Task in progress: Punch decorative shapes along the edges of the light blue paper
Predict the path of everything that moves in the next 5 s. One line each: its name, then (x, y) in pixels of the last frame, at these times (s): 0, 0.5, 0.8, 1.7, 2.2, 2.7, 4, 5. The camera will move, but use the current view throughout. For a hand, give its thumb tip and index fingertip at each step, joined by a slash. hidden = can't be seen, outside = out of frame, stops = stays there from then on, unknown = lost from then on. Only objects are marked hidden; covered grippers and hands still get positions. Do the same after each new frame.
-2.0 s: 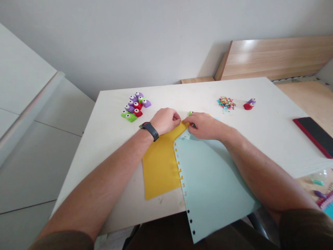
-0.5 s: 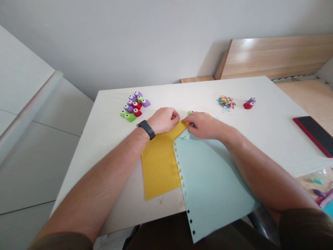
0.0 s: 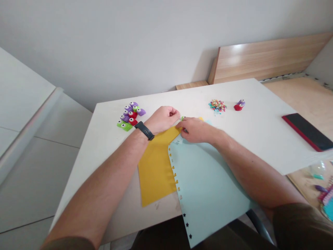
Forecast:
light blue paper sheet: (206, 186) (203, 186) (202, 185) (208, 182) (208, 179) (208, 180) (206, 180) (205, 181)
left hand: (182, 115)/(180, 119) (214, 107)/(212, 109) (210, 108)/(208, 109) (171, 125)/(172, 123) (176, 126)/(176, 123) (183, 125)/(181, 125) (180, 124)/(179, 126) (180, 124)/(178, 126)
right hand: (184, 131)/(177, 129) (182, 130)/(179, 129) (181, 130)/(179, 129) (185, 130)/(181, 132) (188, 125)/(182, 124) (188, 124)/(184, 125) stops

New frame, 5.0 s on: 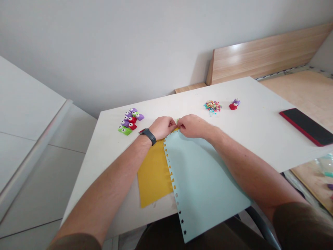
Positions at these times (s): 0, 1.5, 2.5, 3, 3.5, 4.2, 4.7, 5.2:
light blue paper sheet: (202, 181) (197, 181) (204, 177) (201, 173) stops
green craft punch: hidden hidden (179, 119) (175, 123) stops
left hand: (176, 126)/(174, 128) (208, 109)/(208, 107) (170, 134)/(169, 136) (168, 130)/(169, 133) stops
right hand: (183, 127)/(180, 129) (181, 130)/(178, 130) (180, 119)/(178, 116) (178, 123)/(175, 120) (178, 125)/(175, 121) stops

